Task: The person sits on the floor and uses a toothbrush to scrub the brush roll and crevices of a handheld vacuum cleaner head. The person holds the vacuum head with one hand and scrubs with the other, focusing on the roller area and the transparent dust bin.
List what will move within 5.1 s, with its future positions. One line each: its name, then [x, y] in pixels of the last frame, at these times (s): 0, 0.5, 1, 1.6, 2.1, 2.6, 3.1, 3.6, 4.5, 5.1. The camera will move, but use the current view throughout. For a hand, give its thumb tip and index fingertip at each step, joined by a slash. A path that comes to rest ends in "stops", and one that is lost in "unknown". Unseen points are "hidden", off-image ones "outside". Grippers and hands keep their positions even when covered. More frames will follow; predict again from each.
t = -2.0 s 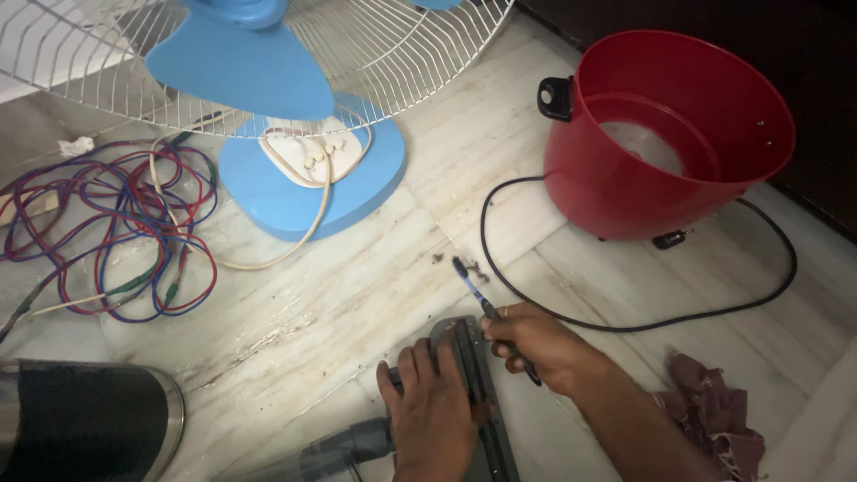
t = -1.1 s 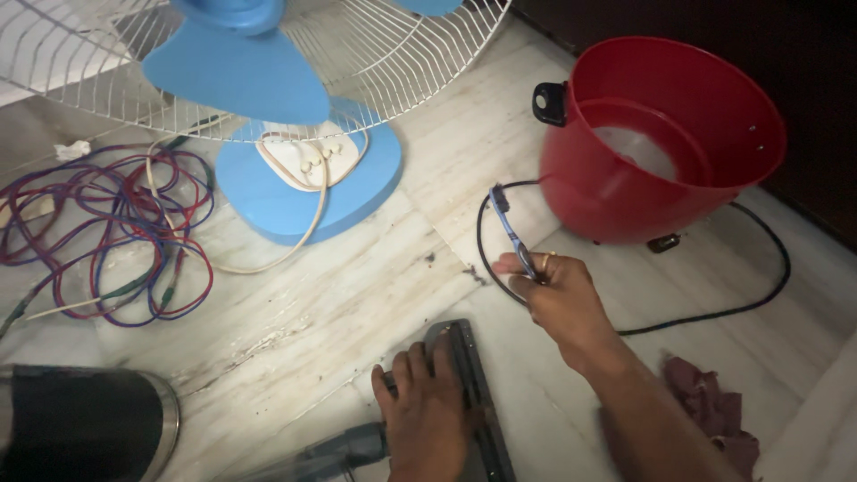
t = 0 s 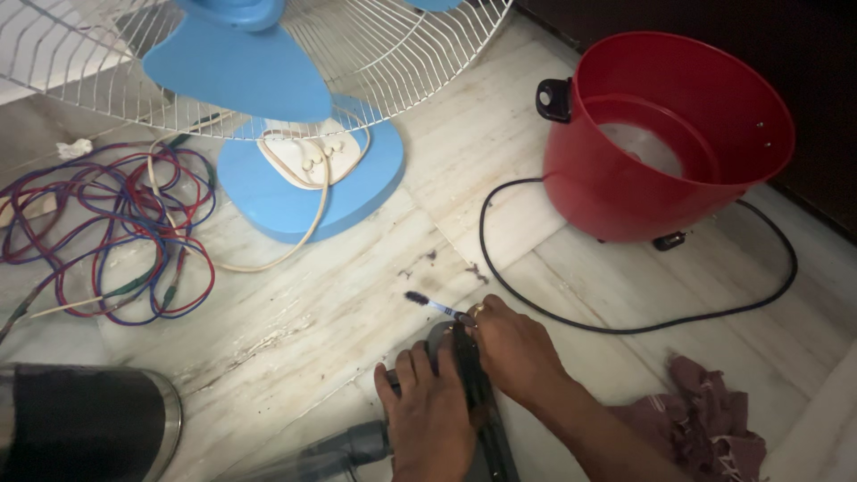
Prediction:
blue toothbrush: [455, 315] [512, 273] [509, 320] [506, 366] [469, 299] [470, 291] [521, 274] [497, 363] [516, 410] [513, 366]
left hand: [483, 408]/[442, 332] [485, 413]/[439, 330] [485, 405]/[442, 329] [480, 407]/[427, 324] [485, 401]/[430, 323] [489, 409]/[433, 325] [489, 412]/[429, 331] [465, 408]/[431, 324] [474, 414]/[429, 324] [468, 418]/[426, 325]
right hand: [472, 332]/[478, 335] [497, 285]/[492, 296] [518, 329]/[522, 345] [518, 380]/[517, 373] [461, 333]/[471, 324] [466, 316]/[471, 318] [503, 303]/[531, 312] [516, 384]/[506, 367] [547, 431]/[534, 415] [533, 371]/[527, 376]

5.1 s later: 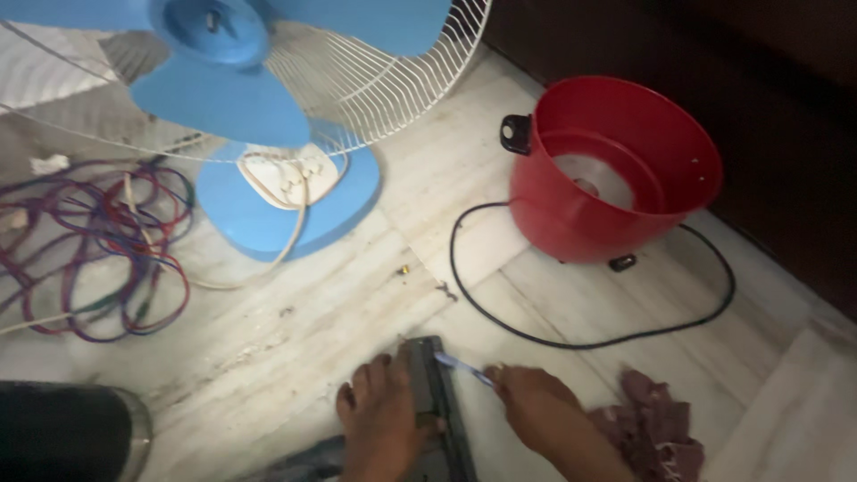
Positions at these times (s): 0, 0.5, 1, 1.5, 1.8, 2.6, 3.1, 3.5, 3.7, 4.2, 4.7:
blue toothbrush: [482, 378] [462, 384] [460, 375] [450, 410] [433, 443] [444, 437] [428, 441] [455, 431] [450, 441] [434, 448] [433, 448]
left hand: [439, 428]/[399, 339] [426, 417]/[405, 359] [406, 429]/[368, 360] [374, 415]/[371, 370] [364, 425]/[369, 379] [375, 454]/[368, 424] [375, 455]/[374, 416] [373, 450]/[372, 417] [371, 453]/[371, 419] [392, 426]/[383, 366] [394, 425]/[386, 378]
right hand: [500, 382]/[495, 387] [479, 398]/[486, 403] [480, 387]/[478, 388] [476, 422]/[462, 413] [462, 465]/[441, 430] outside/[446, 422] [452, 462]/[425, 437] [483, 478]/[461, 421] outside/[450, 424] [461, 481]/[434, 425] outside/[435, 432]

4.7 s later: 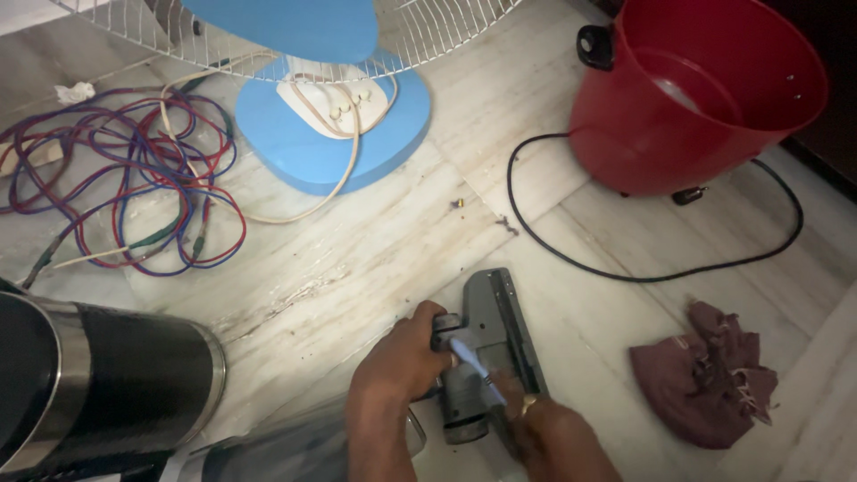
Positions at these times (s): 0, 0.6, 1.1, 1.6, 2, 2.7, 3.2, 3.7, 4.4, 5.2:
blue toothbrush: [491, 386] [498, 382] [514, 371] [509, 366] [511, 359] [517, 363] stops
left hand: [453, 363]/[440, 319] [452, 361]/[439, 317] [455, 363]/[438, 317] [449, 362]/[450, 312] [445, 357]/[451, 310] [437, 357]/[448, 309] [435, 357]/[448, 309] stops
right hand: [524, 420]/[492, 370] [526, 417]/[501, 367] [534, 403]/[518, 355] [530, 387]/[506, 341] [530, 382]/[514, 347] [536, 386]/[521, 351] [541, 384]/[527, 361] [546, 384]/[529, 359] [544, 391]/[521, 350] [536, 381]/[535, 392]

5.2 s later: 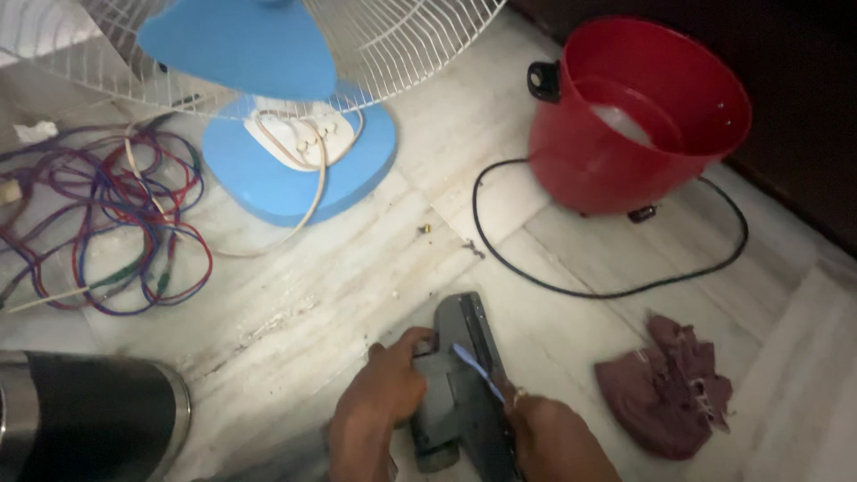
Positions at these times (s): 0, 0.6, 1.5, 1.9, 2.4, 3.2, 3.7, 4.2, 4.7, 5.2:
blue toothbrush: [493, 386] [494, 386] [476, 369] [477, 350] [481, 333] [490, 330] [495, 332] [491, 344] [499, 347] [497, 358]
left hand: [407, 379]/[429, 334] [412, 382]/[430, 333] [444, 369]/[417, 339] [444, 368]/[421, 342] [443, 370]/[423, 344] [447, 371]/[424, 343] [445, 371]/[425, 341] [445, 369]/[421, 335] [453, 374]/[447, 304] [473, 368]/[452, 310]
right hand: [512, 401]/[511, 413] [526, 410]/[495, 366] [501, 392]/[482, 357] [501, 373]/[486, 353] [499, 353]/[483, 324] [509, 350]/[501, 339] [508, 348]/[501, 334] [514, 368]/[501, 351] [520, 369]/[508, 342] [516, 372]/[501, 342]

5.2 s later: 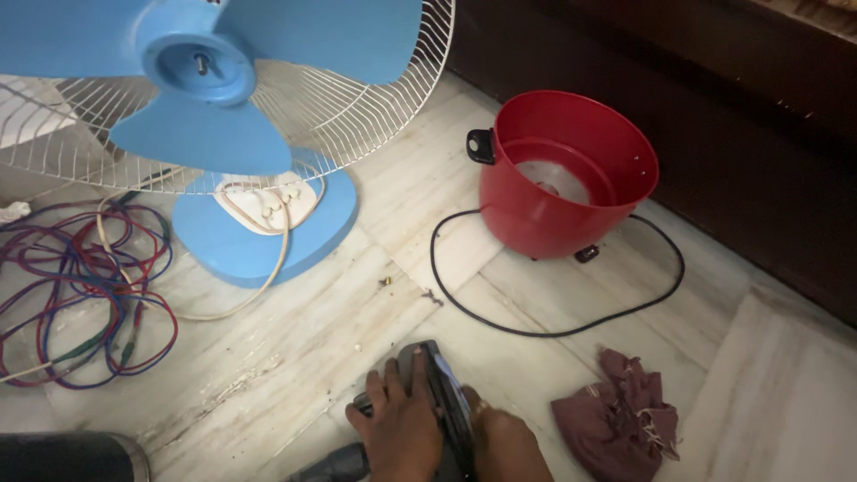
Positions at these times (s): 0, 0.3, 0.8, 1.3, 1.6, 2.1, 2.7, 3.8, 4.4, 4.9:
blue toothbrush: [462, 396] [469, 403] [459, 413] [467, 445] [465, 417] [465, 426] [461, 400] [474, 429] [481, 452] [485, 411]
right hand: [479, 409]/[465, 380] [488, 423]/[474, 396] [480, 437]/[477, 443] [497, 480]/[481, 450] [494, 450]/[475, 422] [483, 429]/[456, 424] [471, 421]/[453, 409] [490, 454]/[488, 454] outside/[488, 445] [532, 434]/[491, 403]

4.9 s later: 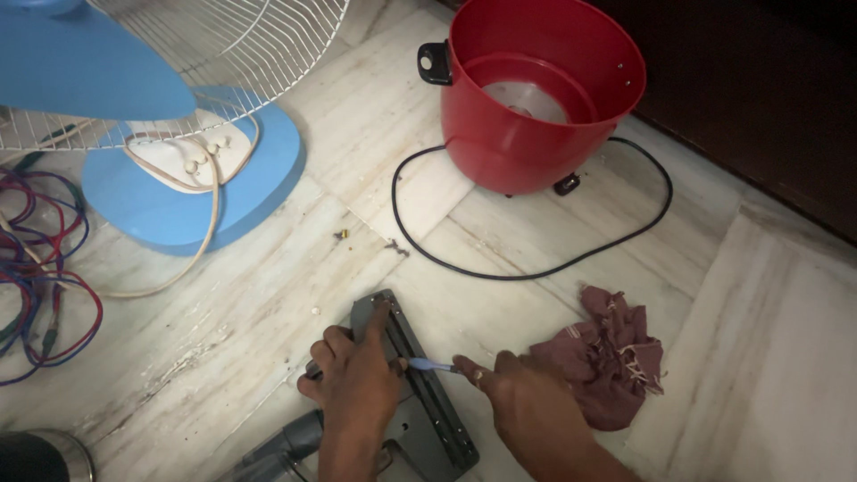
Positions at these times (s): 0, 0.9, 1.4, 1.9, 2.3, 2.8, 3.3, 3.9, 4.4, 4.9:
blue toothbrush: [453, 368] [443, 408] [426, 368] [411, 346] [412, 351] [414, 358] [405, 350] [407, 344] [473, 384] outside
dark grey handheld vacuum with floor head: [403, 387] [400, 386] [399, 386] [396, 383] [394, 384] [393, 384] [392, 380] [394, 382] [398, 372] [381, 346]
left hand: [404, 368]/[382, 310] [403, 365]/[382, 308] [400, 370]/[355, 299] [397, 375]/[355, 303] [397, 372]/[357, 301] [399, 374]/[355, 301] [385, 373]/[356, 298] [382, 370]/[355, 298] [392, 349]/[356, 297] [380, 312]/[361, 280]
right hand: [504, 388]/[459, 359] [471, 436]/[454, 424] [442, 392]/[447, 401] [436, 387]/[416, 338] [433, 398]/[418, 340] [445, 405]/[423, 351] [416, 381]/[405, 340] [440, 393]/[415, 337] [485, 376]/[491, 376] outside

